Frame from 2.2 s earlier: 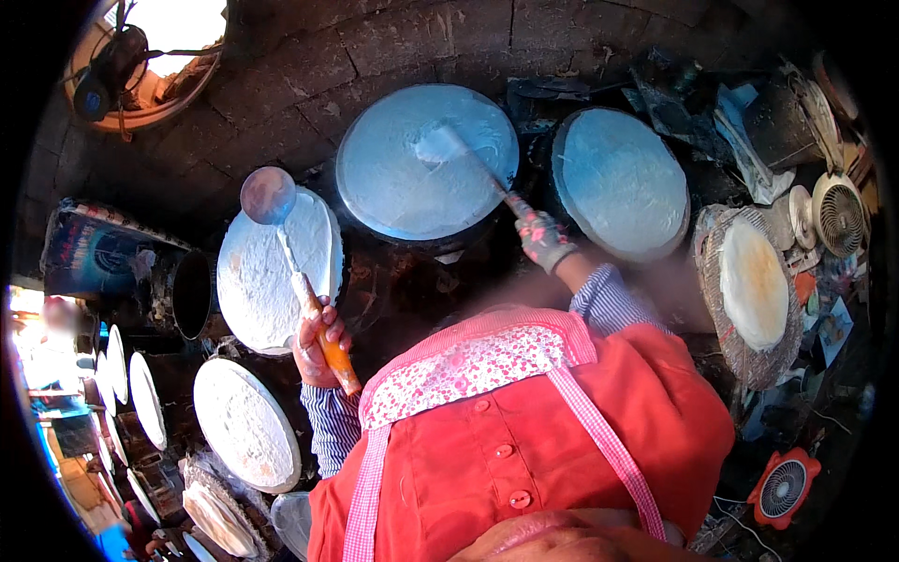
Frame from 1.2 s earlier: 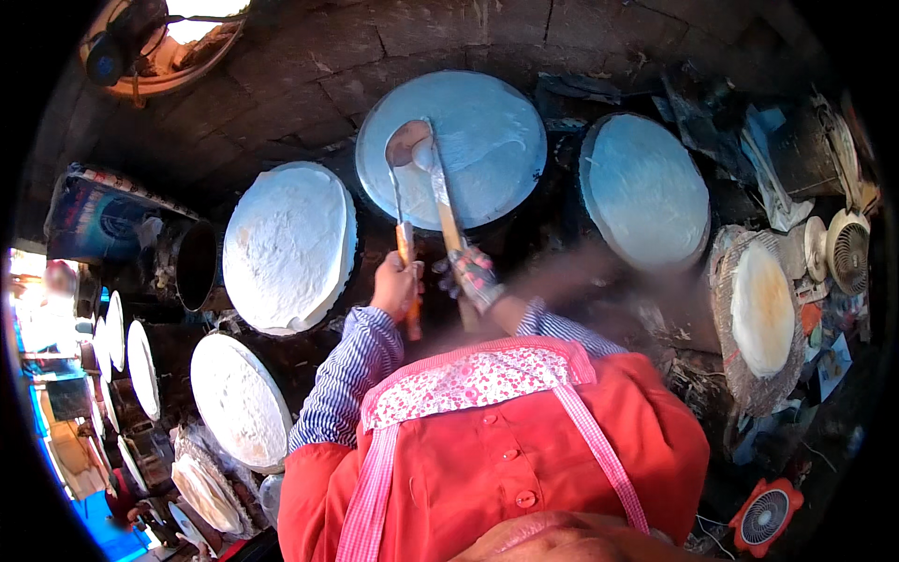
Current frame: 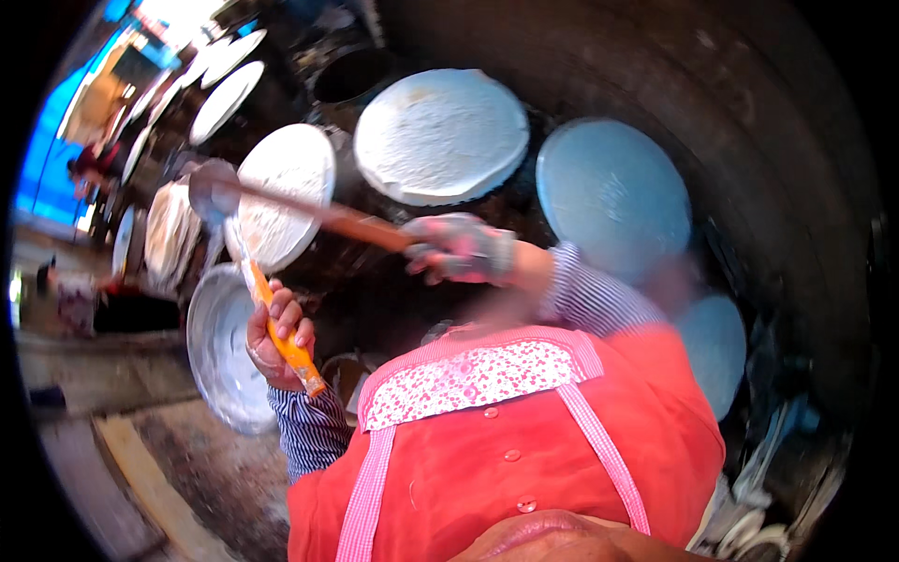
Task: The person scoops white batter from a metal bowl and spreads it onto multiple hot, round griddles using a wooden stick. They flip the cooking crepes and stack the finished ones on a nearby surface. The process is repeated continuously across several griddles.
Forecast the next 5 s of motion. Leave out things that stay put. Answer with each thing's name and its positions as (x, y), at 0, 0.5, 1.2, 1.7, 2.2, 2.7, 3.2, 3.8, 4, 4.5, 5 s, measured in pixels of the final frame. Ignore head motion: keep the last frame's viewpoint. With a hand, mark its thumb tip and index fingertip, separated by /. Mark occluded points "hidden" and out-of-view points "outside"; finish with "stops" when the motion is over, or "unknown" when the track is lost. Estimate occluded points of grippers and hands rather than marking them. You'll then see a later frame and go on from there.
metal ladle with orange handle: (250, 271) (267, 381) (273, 358) (273, 357) (271, 360) (271, 372) (273, 365) (273, 368) (266, 366) (272, 365) (270, 356)
flat wooden spreading stick: (337, 218) (289, 388) (285, 373) (286, 359) (281, 341) (283, 355) (288, 363) (286, 370) (279, 367) (289, 361) (258, 316)
thin round crepe: (441, 136) (441, 136) (454, 147) (467, 97) (755, 491) (672, 548) stops
left hand: (257, 304)/(273, 283) (271, 391)/(280, 382) (271, 366)/(279, 360) (270, 347)/(278, 345) (325, 291)/(333, 295) (306, 303)/(313, 307) (271, 361)/(276, 360) (278, 371)/(283, 376) (270, 369)/(276, 372) (276, 365)/(282, 370) (268, 356)/(280, 353)
right hand: (420, 256)/(399, 239) (297, 280)/(302, 272) (474, 71)/(482, 66) (584, 66)/(584, 68) (746, 529)/(753, 521) (653, 543)/(659, 542) (512, 310)/(512, 283) (254, 158)/(244, 156) (254, 154)/(250, 154) (249, 267)/(240, 270) (301, 304)/(287, 300)

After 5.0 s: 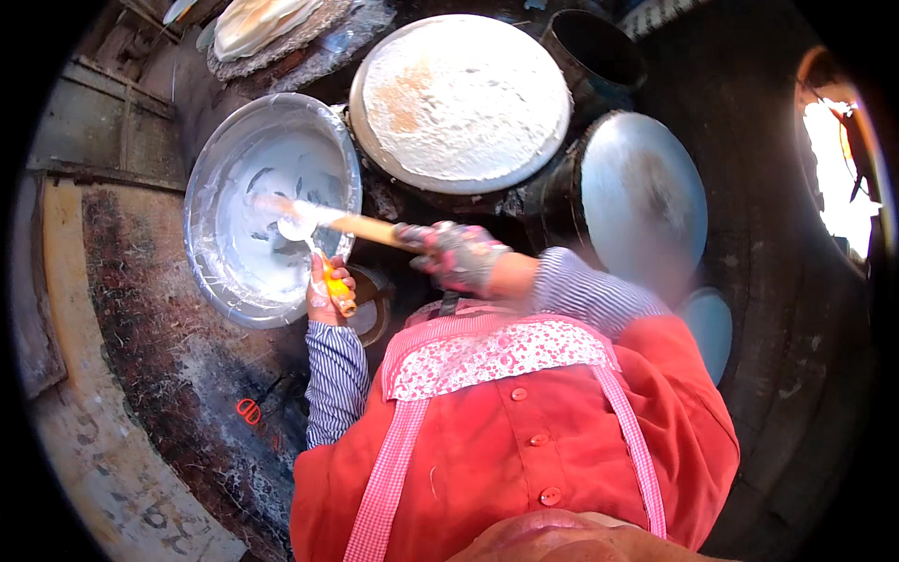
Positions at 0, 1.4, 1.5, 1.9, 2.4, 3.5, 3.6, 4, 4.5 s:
metal ladle with orange handle: (317, 256) (325, 264) (328, 265) (328, 270) (315, 250) (308, 257) (312, 253) (329, 279) (268, 278)
flat wooden spreading stick: (358, 225) (335, 267) (339, 266) (336, 269) (331, 243) (333, 245) (343, 247) (336, 271) (299, 226)
thin round crepe: (464, 101) (464, 101) (466, 96) outside (559, 412) outside outside hidden hidden
left hand: (315, 254)/(333, 261) (345, 270)/(342, 275) (345, 269)/(344, 275) (338, 272)/(339, 280) (335, 231)/(336, 239) (368, 218)/(364, 226) (340, 233)/(337, 242) (342, 273)/(339, 280) (294, 313)/(281, 311)
right hand: (431, 259)/(410, 236) (384, 215)/(384, 184) (433, 158)/(428, 131) (557, 68)/(546, 55) (592, 464)/(595, 455) outside/(498, 560) (525, 533)/(522, 531) (425, 337)/(424, 325) (362, 274)/(362, 259)

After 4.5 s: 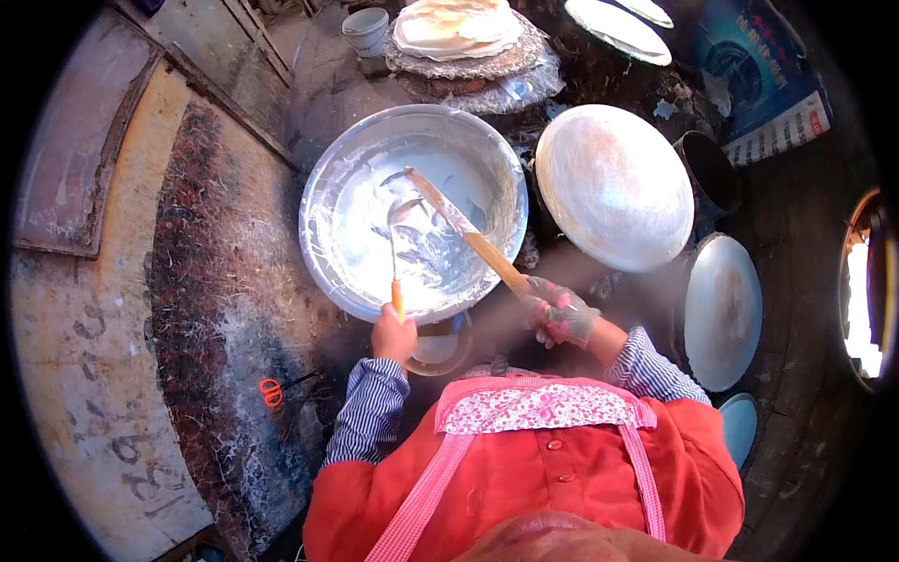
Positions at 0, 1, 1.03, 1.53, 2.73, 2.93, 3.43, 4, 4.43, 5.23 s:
metal ladle with orange handle: (395, 274) (379, 282) (376, 282) (399, 302) (348, 334) (344, 335) (349, 268) (358, 249) (372, 280) (390, 303)
flat wooden spreading stick: (475, 239) (506, 221) (504, 220) (532, 239) (406, 204) (426, 162) (464, 193) (491, 187) (501, 185) (475, 163)
left hand: (410, 318)/(394, 310) (394, 325)/(372, 314) (392, 324)/(369, 312) (420, 321)/(418, 315) (382, 355)/(373, 348) (375, 356)/(366, 349) (362, 296)/(353, 298) (365, 276)/(358, 274) (380, 318)/(371, 301) (401, 333)/(390, 327)
right hand: (527, 304)/(520, 291) (532, 253)/(522, 240) (531, 252)/(521, 240) (529, 248)/(522, 248) (437, 192)/(429, 193) (450, 169)/(436, 168) (521, 194)/(502, 186) (560, 217)/(538, 196) (570, 225)/(549, 201) (510, 175)/(502, 171)

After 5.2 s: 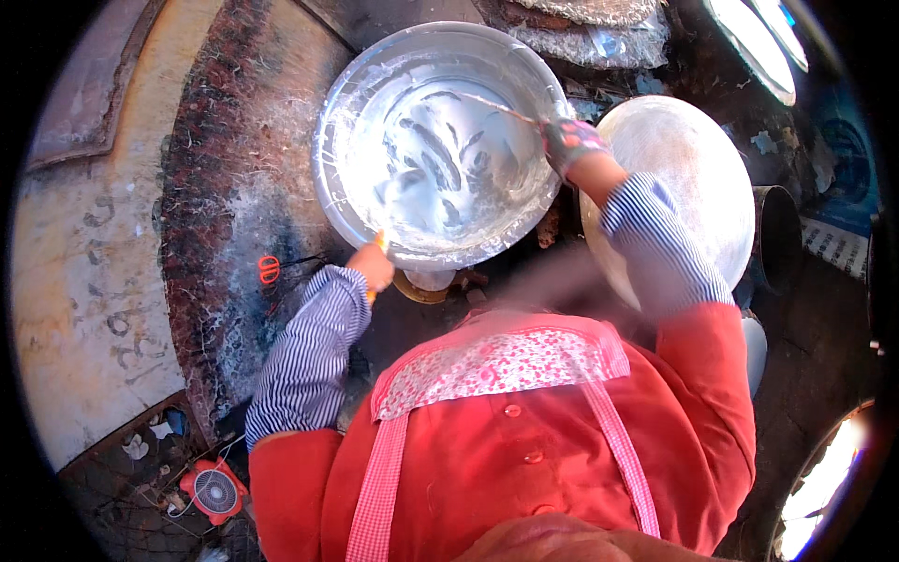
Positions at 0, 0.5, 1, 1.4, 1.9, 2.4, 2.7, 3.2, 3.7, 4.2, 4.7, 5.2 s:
metal ladle with orange handle: (384, 233) (385, 144) (406, 150) (393, 173) (357, 214) (396, 211) (379, 201) (364, 223) (415, 221) (385, 246) (417, 268) (383, 250)
flat wooden spreading stick: (517, 114) (532, 103) (530, 107) (538, 144) (532, 165) (509, 163) (517, 157) (526, 187) (535, 156) (508, 200) (507, 192) (549, 279)
left hand: (385, 267)/(377, 257) (388, 179)/(379, 173) (407, 184)/(406, 154) (376, 227)/(375, 210) (354, 250)/(355, 243) (381, 244)/(378, 233) (367, 244)/(364, 231) (363, 263)/(357, 257) (392, 251)/(389, 244) (377, 292)/(375, 290) (412, 268)/(422, 273) (374, 261)/(394, 264)
right hand: (552, 143)/(547, 133) (554, 121)/(557, 122) (583, 142)/(585, 142) (600, 193)/(590, 176) (597, 218)/(579, 194) (574, 195)/(557, 178) (567, 186)/(558, 174) (574, 191)/(572, 187) (587, 167)/(584, 161) (548, 192)/(561, 202) (549, 194)/(551, 189) (688, 367)/(650, 322)

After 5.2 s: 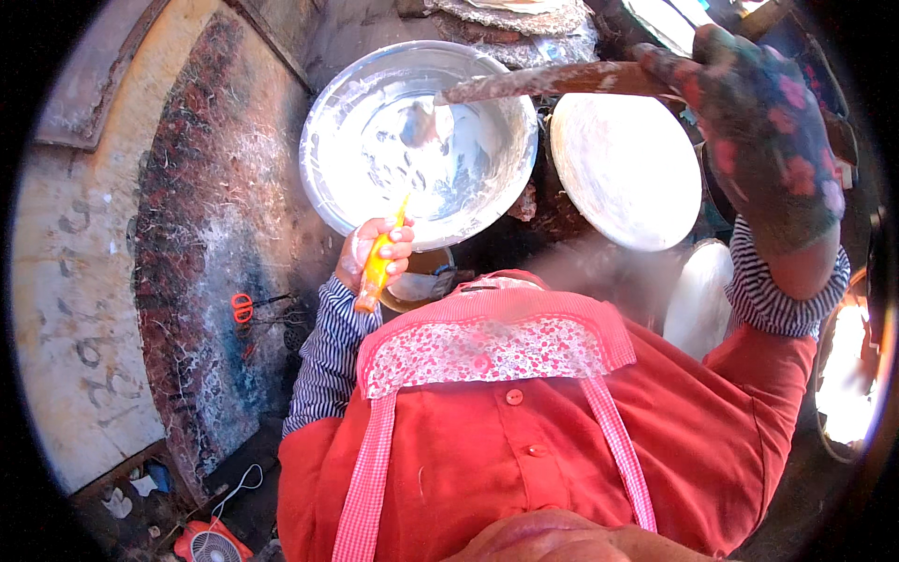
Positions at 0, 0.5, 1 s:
metal ladle with orange handle: (402, 208) (389, 219) (378, 252)
flat wooden spreading stick: (611, 79) (519, 217) (505, 171)
left hand: (393, 219)/(412, 221) (373, 240)/(395, 243) (366, 268)/(385, 270)
right hand: (691, 100)/(663, 68) (573, 233)/(567, 231) (576, 193)/(566, 177)

